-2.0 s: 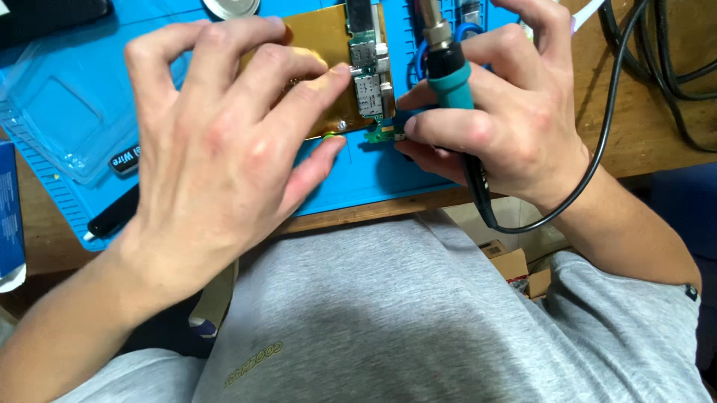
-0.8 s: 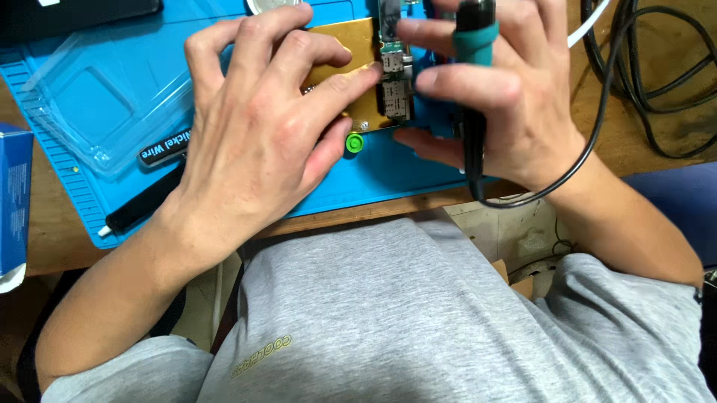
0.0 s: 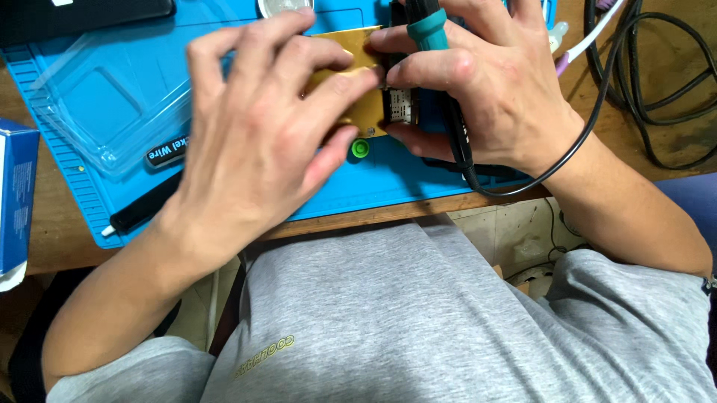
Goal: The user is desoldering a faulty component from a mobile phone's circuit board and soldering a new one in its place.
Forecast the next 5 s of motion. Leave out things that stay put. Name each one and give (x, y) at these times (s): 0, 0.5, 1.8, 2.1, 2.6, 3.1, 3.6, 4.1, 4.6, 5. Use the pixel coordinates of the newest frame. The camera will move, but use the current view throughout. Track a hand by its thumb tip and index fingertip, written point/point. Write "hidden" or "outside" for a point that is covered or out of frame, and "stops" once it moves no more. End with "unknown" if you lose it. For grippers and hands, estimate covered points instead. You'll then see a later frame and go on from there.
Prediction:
soldering iron with teal grip: (430, 37) (432, 38) (442, 37) (447, 31) (447, 31) (446, 32) (445, 33) outside (690, 72) (603, 105)
green phone circuit board: (400, 65) (399, 70) (402, 74) (401, 69) (402, 68) (404, 70) (403, 69) (397, 101) stops
gold circuit board holder with spring screw: (343, 85) (337, 93) (352, 103) (350, 98) (351, 93) (354, 97) (355, 98) (356, 104) (338, 114) (334, 114)
left hand: (348, 128)/(365, 72) (297, 96)/(287, 92) (346, 99)/(322, 92) (348, 96)/(314, 109) (359, 80)/(338, 108) (350, 91)/(360, 95) (357, 94)/(342, 106) (348, 96)/(353, 95) (349, 105)/(337, 112) (347, 113)/(343, 110)
right hand: (380, 122)/(390, 71) (380, 121)/(393, 73) (385, 131)/(402, 70) (394, 126)/(407, 64) (395, 122)/(408, 63) (396, 122)/(407, 65) (395, 125)/(408, 65) (499, 99)/(586, 46) (621, 137)/(653, 79) (583, 164)/(630, 92)

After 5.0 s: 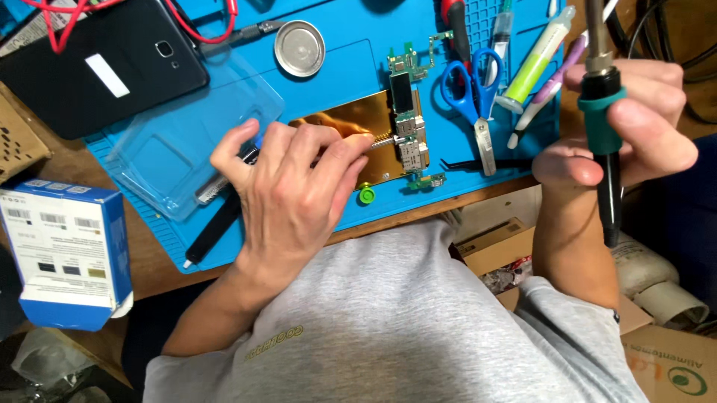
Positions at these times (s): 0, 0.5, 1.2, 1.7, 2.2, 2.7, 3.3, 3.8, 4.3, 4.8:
soldering iron with teal grip: (602, 123) (626, 119) (620, 97) (638, 134) (649, 150) (536, 210) (537, 207) (582, 183) (529, 221) (515, 230)
round tin of brass wool: outside outside outside outside outside (389, 191) (390, 190) (384, 192) (386, 190) (367, 213)
gold circuit board holder with spring screw: (353, 146) (354, 165) stops
left hand: (364, 143)/(360, 142) (317, 137)/(314, 134) (346, 160)/(356, 162) (387, 88)/(370, 50) (412, 29)/outside (414, 223)/(402, 155) (414, 223)/(402, 151) (400, 238)/(398, 148) (413, 229)/(403, 151) (369, 241)/(371, 173)
right hand: (586, 179)/(626, 110) (593, 129)/(664, 105) (595, 106)/(654, 86) (630, 162)/(659, 119) (655, 175)/(675, 129) (536, 227)/(536, 190) (536, 225)/(529, 183) (595, 204)/(592, 152) (516, 233)/(528, 195) (502, 245)/(509, 215)

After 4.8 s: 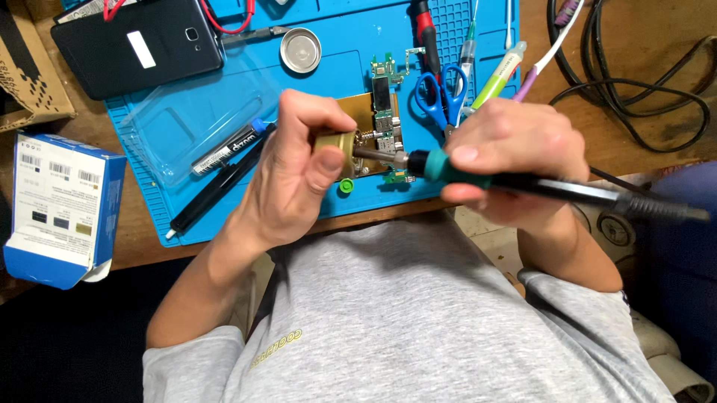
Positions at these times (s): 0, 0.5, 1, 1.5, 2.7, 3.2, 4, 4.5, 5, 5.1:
soldering iron with teal grip: (459, 174) (469, 142) (497, 158) (469, 175) (443, 174) (524, 111) (530, 100) (531, 98) (536, 100) (537, 99)
round tin of brass wool: (336, 153) (347, 145) (337, 149) (330, 166) (335, 138) (319, 99) (336, 74) (331, 68) stops
left hand: (331, 158)/(345, 125) (352, 168)/(345, 126) (314, 158)/(343, 114) (296, 151)/(347, 137) (340, 163)/(335, 119) (333, 117)/(328, 67) (340, 96)/(322, 76) (330, 92)/(321, 73) (330, 92)/(326, 62) (330, 92)/(325, 60)
right hand: (450, 189)/(453, 157) (470, 154)/(476, 125) (502, 165)/(509, 134) (468, 189)/(471, 155) (430, 190)/(441, 158) (530, 115)/(549, 94) (532, 106)/(559, 90) (533, 106)/(558, 87) (537, 107)/(562, 87) (537, 107)/(564, 87)

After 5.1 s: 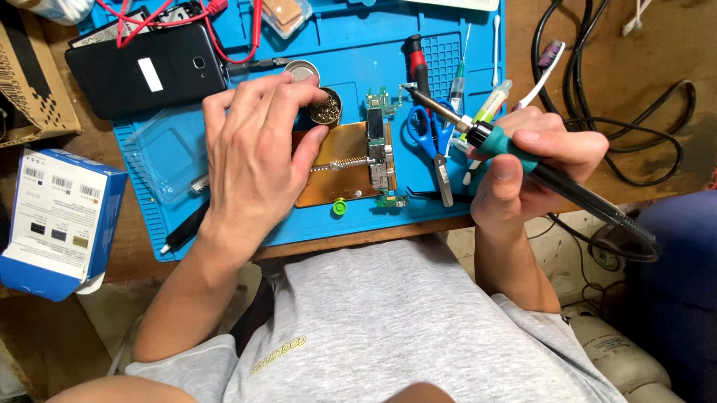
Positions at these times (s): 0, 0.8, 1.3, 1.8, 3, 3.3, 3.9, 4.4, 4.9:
soldering iron with teal grip: (509, 149) (510, 151) (507, 150) (500, 148) (433, 195) (445, 186) (465, 192) (485, 167) (494, 164)
round tin of brass wool: (324, 107) (321, 107) (320, 108) (326, 111) (333, 173) (336, 188) (348, 197) (360, 174) (368, 140)
left hand: (323, 127)/(319, 100) (321, 129)/(317, 86) (323, 133)/(317, 81) (331, 134)/(318, 78) (349, 188)/(354, 143) (351, 199)/(348, 153) (346, 201)/(368, 170) (371, 190)/(360, 147) (376, 174)/(345, 118)
right hand: (507, 157)/(533, 138) (508, 158)/(532, 142) (507, 159)/(531, 141) (502, 157)/(525, 137) (431, 209)/(429, 186) (437, 194)/(442, 170) (473, 205)/(472, 177) (500, 173)/(496, 152) (504, 168)/(506, 152)

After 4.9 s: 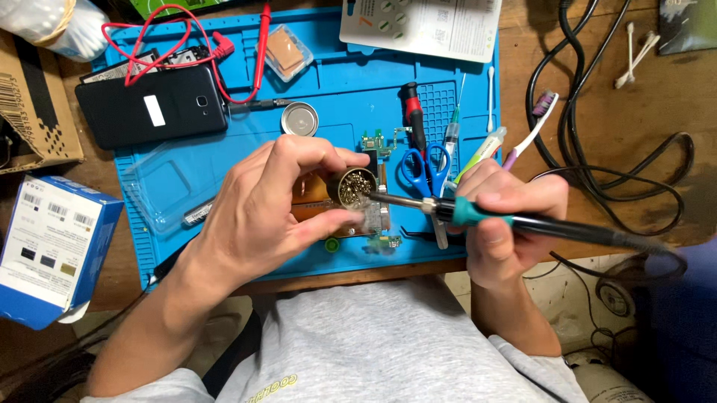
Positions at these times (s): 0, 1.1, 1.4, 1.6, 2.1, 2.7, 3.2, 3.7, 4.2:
soldering iron with teal grip: (482, 216) (500, 201) (500, 201) (501, 199) (501, 201) (501, 200) (513, 212) (522, 191) (503, 217)
round tin of brass wool: (353, 187) (331, 141) stops
left hand: (364, 217)/(333, 163) (337, 166)/(332, 105) (342, 164)/(334, 101) (337, 159)/(331, 101) (335, 162)/(331, 108) (354, 230)/(347, 220) (351, 231)/(327, 243) (344, 221)/(326, 224) (351, 209)/(337, 206)
right hand: (491, 221)/(494, 204) (517, 213)/(515, 187) (515, 214)/(517, 187) (514, 214)/(516, 186) (515, 215)/(520, 188) (515, 213)/(521, 187) (527, 226)/(535, 201) (537, 208)/(538, 178) (538, 226)/(532, 209)

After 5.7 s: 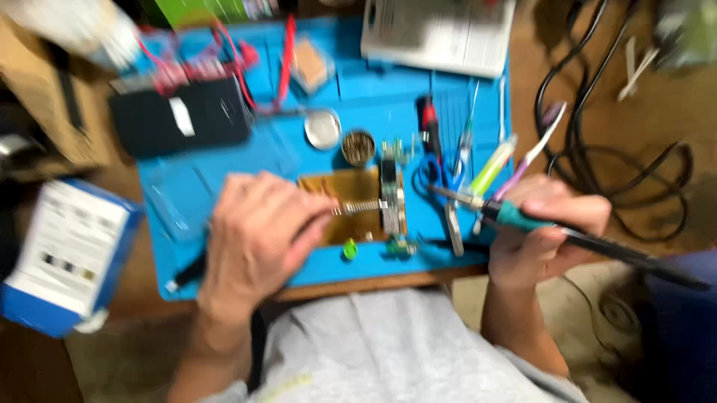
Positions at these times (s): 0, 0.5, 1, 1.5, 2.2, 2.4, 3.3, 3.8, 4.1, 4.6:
soldering iron with teal grip: (520, 218) (503, 213) (521, 213) (531, 212) (530, 206) (528, 205) (521, 218) (522, 212) (525, 203) (549, 205)
left hand: (337, 211)/(329, 208) (341, 226)/(338, 221) (361, 268)/(336, 256) (369, 272)/(337, 272) (346, 259)/(353, 274) (344, 268)/(348, 279) (347, 270)/(346, 287) (355, 260)/(344, 272) (369, 234)/(343, 234) (362, 201)/(351, 196)
right hand: (555, 236)/(541, 208) (529, 218)/(521, 196) (548, 214)/(534, 199) (559, 221)/(544, 197) (555, 216)/(547, 194) (554, 213)/(546, 194) (548, 227)/(539, 206) (553, 221)/(545, 200) (558, 216)/(543, 191) (593, 207)/(542, 207)

